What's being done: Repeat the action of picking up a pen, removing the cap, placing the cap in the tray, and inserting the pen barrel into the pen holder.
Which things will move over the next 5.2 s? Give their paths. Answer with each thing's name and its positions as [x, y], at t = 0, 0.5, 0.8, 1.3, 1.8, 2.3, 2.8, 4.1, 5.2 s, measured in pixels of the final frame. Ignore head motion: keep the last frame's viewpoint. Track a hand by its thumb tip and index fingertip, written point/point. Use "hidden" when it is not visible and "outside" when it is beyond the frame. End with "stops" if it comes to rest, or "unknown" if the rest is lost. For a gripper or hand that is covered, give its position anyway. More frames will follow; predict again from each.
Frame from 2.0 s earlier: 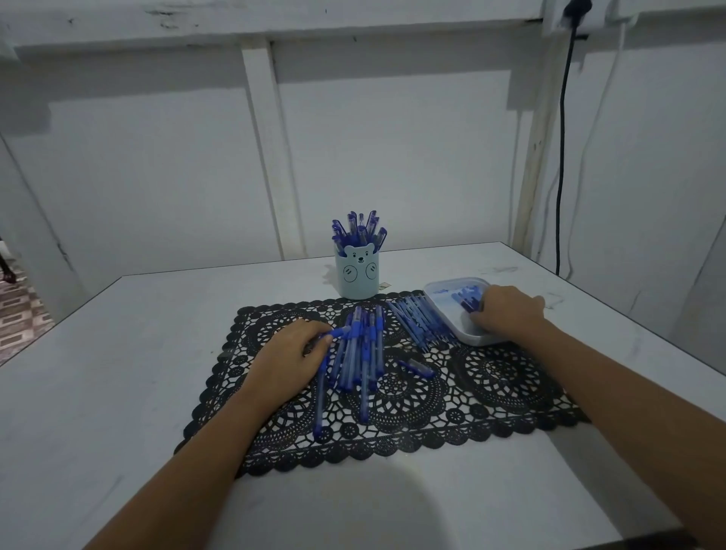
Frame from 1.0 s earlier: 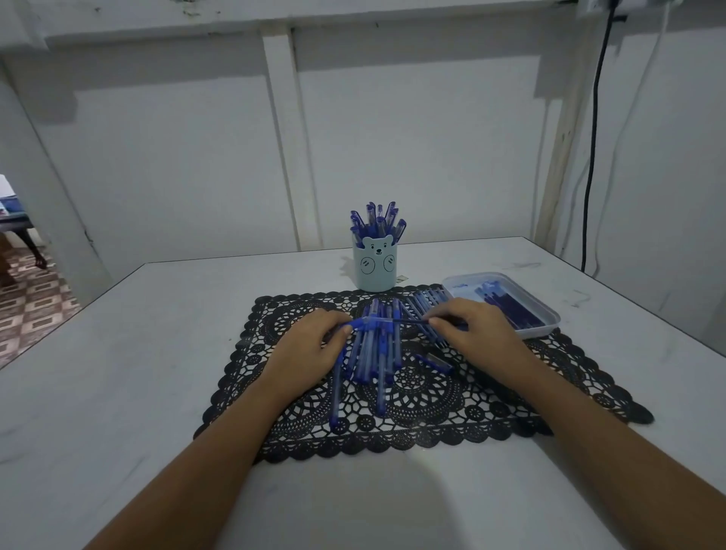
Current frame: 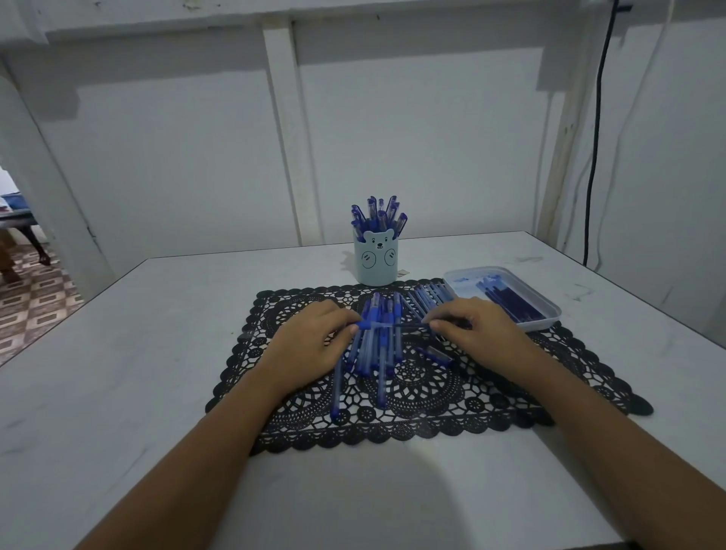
blue pen with rubber grip: [361, 325] [378, 330] [383, 331] [374, 326] [384, 330] [395, 332] [395, 331] [378, 323] [389, 332]
blue pen cap: [437, 355] [437, 355] [437, 355] [437, 355] [437, 355] hidden hidden [439, 350] [408, 329]
left hand: [356, 325]/[361, 320] [379, 329]/[384, 325] [380, 330]/[385, 326] [371, 326]/[376, 321] [380, 330]/[387, 326] [389, 331]/[396, 327] [392, 330]/[397, 327] [378, 326]/[379, 320] [387, 327]/[391, 336]
right hand: [428, 321]/[418, 321] [417, 318]/[419, 327] [409, 316]/[401, 331] [420, 324]/[414, 321] [414, 321]/[407, 318] [410, 323]/[413, 336] [413, 316]/[417, 328] [418, 348]/[430, 345] [411, 328]/[395, 318]

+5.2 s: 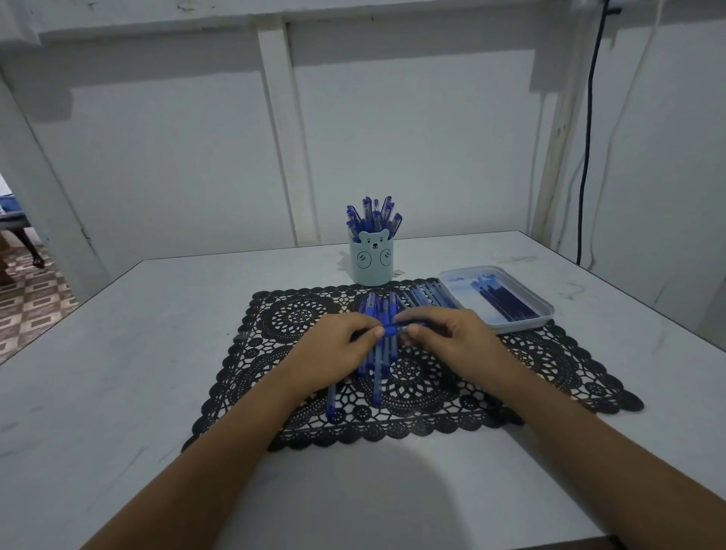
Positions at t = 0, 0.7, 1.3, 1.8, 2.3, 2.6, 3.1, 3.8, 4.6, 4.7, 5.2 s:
blue pen with rubber grip: [385, 331] [371, 315] [350, 149] [371, 213] hidden hidden hidden hidden hidden hidden hidden
blue pen with rubber grip: [331, 390] [331, 390] [331, 390] [331, 390] [331, 390] [333, 372] [337, 337] [370, 351] [358, 342] [367, 344] [375, 341]
blue pen cap: [403, 328] [390, 310] [338, 117] hidden hidden hidden hidden hidden hidden hidden hidden
left hand: [382, 326]/[386, 335] [375, 310]/[375, 299] [347, 133]/[342, 133] [360, 187]/[358, 194] [347, 244]/[345, 247] [346, 341]/[332, 345] [335, 334]/[339, 329] [378, 348]/[385, 342] [364, 342]/[372, 333] [370, 346]/[379, 336] [373, 343]/[383, 345]
right hand: [406, 327]/[390, 317] [408, 325]/[404, 303] [411, 339]/[406, 319] [410, 336]/[405, 319] [410, 339]/[405, 319] [411, 341]/[407, 322] [409, 330]/[404, 304] [387, 360]/[389, 357] [405, 323]/[402, 323] [404, 312]/[409, 343] [394, 328]/[397, 341]

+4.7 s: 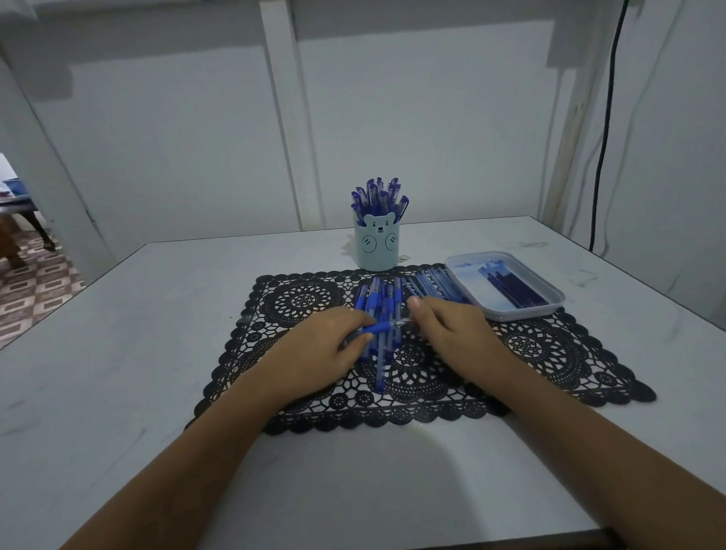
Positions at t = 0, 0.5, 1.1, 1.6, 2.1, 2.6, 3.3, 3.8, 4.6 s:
blue pen with rubber grip: [370, 329] [378, 326] [377, 331] [371, 327] [366, 329] [371, 329] [357, 314] stops
pale empty ink refill: hidden hidden hidden hidden [394, 321] [399, 321] [446, 289] hidden hidden
left hand: [373, 331]/[382, 322] [376, 329]/[386, 331] [375, 333]/[387, 327] [367, 326]/[379, 326] [362, 326]/[370, 330] [367, 330]/[377, 331] [355, 315]/[362, 307] stops
right hand: [408, 297]/[413, 329] [398, 313]/[400, 327] [395, 319]/[400, 332] [408, 317]/[403, 312] [402, 345]/[407, 332] [401, 323]/[393, 314] [458, 286]/[456, 283] [466, 279]/[466, 278] [501, 300]/[511, 294]

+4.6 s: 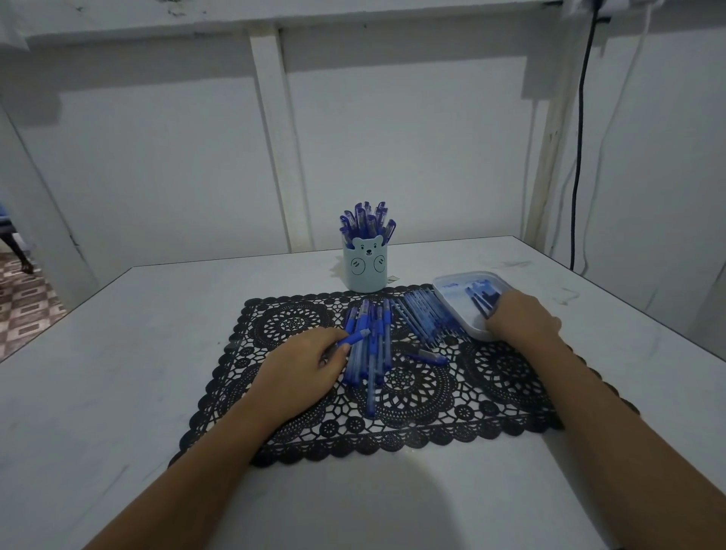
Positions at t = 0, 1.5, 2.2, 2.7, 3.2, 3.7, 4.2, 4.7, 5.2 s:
blue pen with rubber grip: [348, 339] [348, 336] [347, 337] [344, 330] [359, 341] [354, 340] [367, 351] stops
dark blue ink refill: [488, 303] [422, 304] [423, 306] [421, 303] [382, 332] hidden hidden hidden hidden
left hand: [347, 341]/[354, 330] [348, 338]/[356, 329] [347, 341]/[355, 327] [344, 331]/[353, 322] [361, 346]/[369, 334] [355, 344]/[365, 330] [368, 356]/[375, 343] [373, 357]/[381, 345] [371, 359]/[381, 347]
right hand: [488, 320]/[497, 314] [466, 280]/[459, 281] [464, 280]/[459, 282] [462, 279]/[456, 284] [397, 325]/[381, 310] [401, 347]/[395, 343] [391, 341]/[388, 345] [387, 342]/[394, 353] [387, 352]/[393, 356]

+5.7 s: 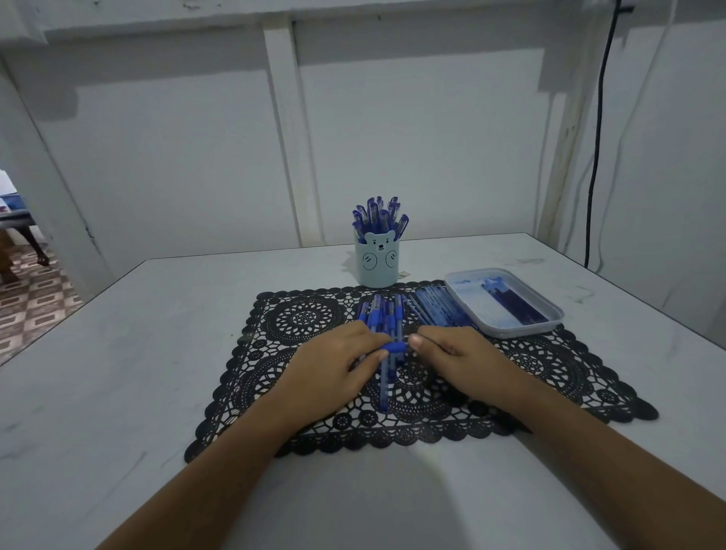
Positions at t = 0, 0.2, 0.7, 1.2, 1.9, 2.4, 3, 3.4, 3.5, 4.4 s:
blue pen with rubber grip: [389, 347] [384, 343] [376, 339] [375, 340] [385, 351] [383, 343] [325, 256] [350, 147] [359, 158] hidden
blue pen cap: hidden hidden hidden [420, 326] [405, 341] [406, 338] [326, 228] [335, 113] [350, 124] hidden
left hand: [387, 348]/[397, 338] [385, 346]/[393, 334] [376, 344]/[383, 330] [376, 343]/[381, 331] [386, 350]/[391, 359] [390, 350]/[390, 335] [330, 244]/[332, 232] [343, 126]/[339, 121] [354, 137]/[350, 131] [365, 247]/[367, 248]
right hand: [407, 335]/[431, 363] [423, 313]/[422, 342] [425, 339]/[424, 336] [415, 327]/[408, 324] [400, 339]/[396, 344] [390, 341]/[398, 331] [410, 341]/[413, 317] stops

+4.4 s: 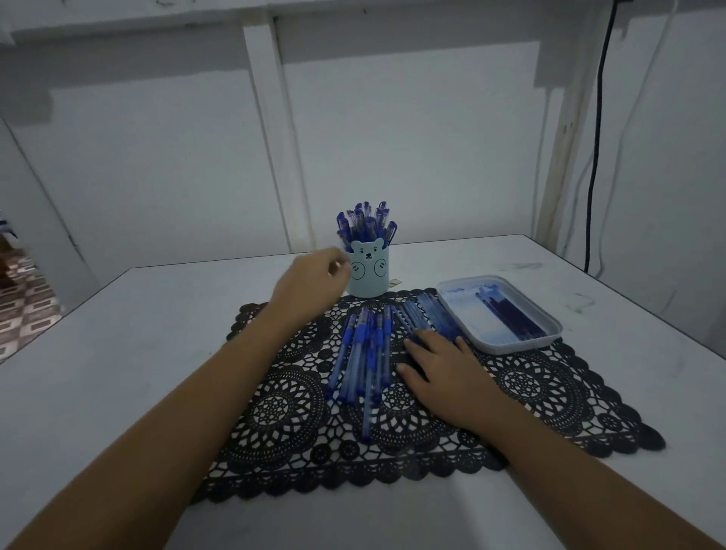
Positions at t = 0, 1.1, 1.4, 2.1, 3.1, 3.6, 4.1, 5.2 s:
blue pen with rubber grip: [340, 356] [349, 365] [354, 383] [339, 364] [354, 379] [356, 381] [350, 374] [355, 381]
left hand: [349, 259]/[352, 259] [343, 364]/[352, 354] [350, 381]/[360, 379] [331, 367]/[338, 362] [352, 380]/[360, 379] [351, 385]/[361, 380] [344, 372]/[352, 385] [351, 379]/[355, 387]
right hand: [397, 360]/[401, 332] [378, 375]/[380, 338] [373, 386]/[375, 383] [408, 366]/[394, 349] [380, 371]/[380, 366] [380, 371]/[380, 374] [392, 360]/[391, 356] [383, 368]/[378, 368]

